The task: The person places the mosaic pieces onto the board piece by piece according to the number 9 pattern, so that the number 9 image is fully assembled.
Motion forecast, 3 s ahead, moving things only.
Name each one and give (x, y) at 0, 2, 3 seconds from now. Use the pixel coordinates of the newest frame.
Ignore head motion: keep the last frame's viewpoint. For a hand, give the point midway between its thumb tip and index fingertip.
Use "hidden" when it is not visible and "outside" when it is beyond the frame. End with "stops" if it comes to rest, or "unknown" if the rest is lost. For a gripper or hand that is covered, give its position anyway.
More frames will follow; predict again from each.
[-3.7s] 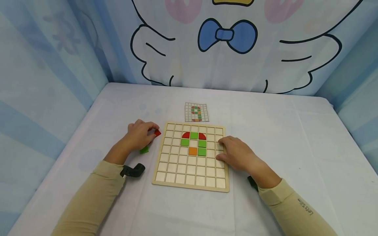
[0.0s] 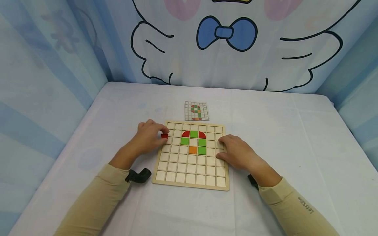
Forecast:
red quarter-circle mosaic piece: (164, 136) (176, 147) (180, 149)
left hand: (169, 136) (182, 148) (182, 150)

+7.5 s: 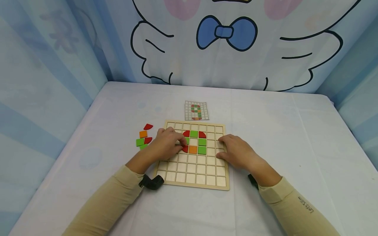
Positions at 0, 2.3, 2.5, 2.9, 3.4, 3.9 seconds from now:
left hand: (185, 146) (157, 130) (155, 131) (151, 132) stops

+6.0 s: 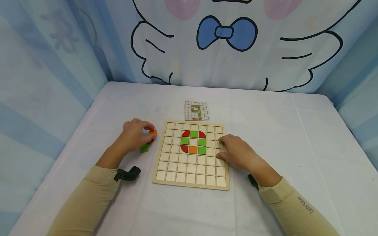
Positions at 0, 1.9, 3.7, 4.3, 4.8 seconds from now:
orange square mosaic piece: (152, 133) (169, 144) (192, 157) (197, 159) (198, 160)
left hand: (156, 132) (173, 145) (196, 156) (200, 159) (201, 160)

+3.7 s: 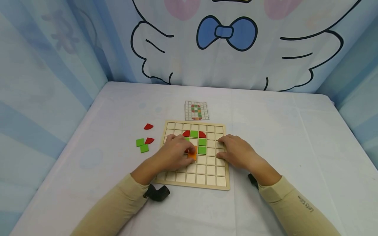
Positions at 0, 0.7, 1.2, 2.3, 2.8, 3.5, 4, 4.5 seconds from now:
orange square mosaic piece: (192, 157) (197, 159) (198, 160) (201, 159) stops
left hand: (196, 156) (201, 159) (201, 160) stops

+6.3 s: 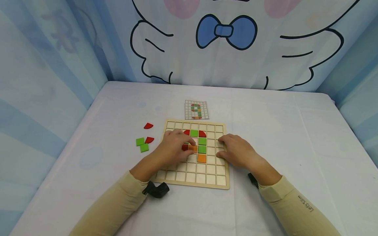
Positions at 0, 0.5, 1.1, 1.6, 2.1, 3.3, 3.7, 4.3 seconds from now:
left hand: (195, 149) (180, 145) (164, 144) (157, 144) (151, 145) stops

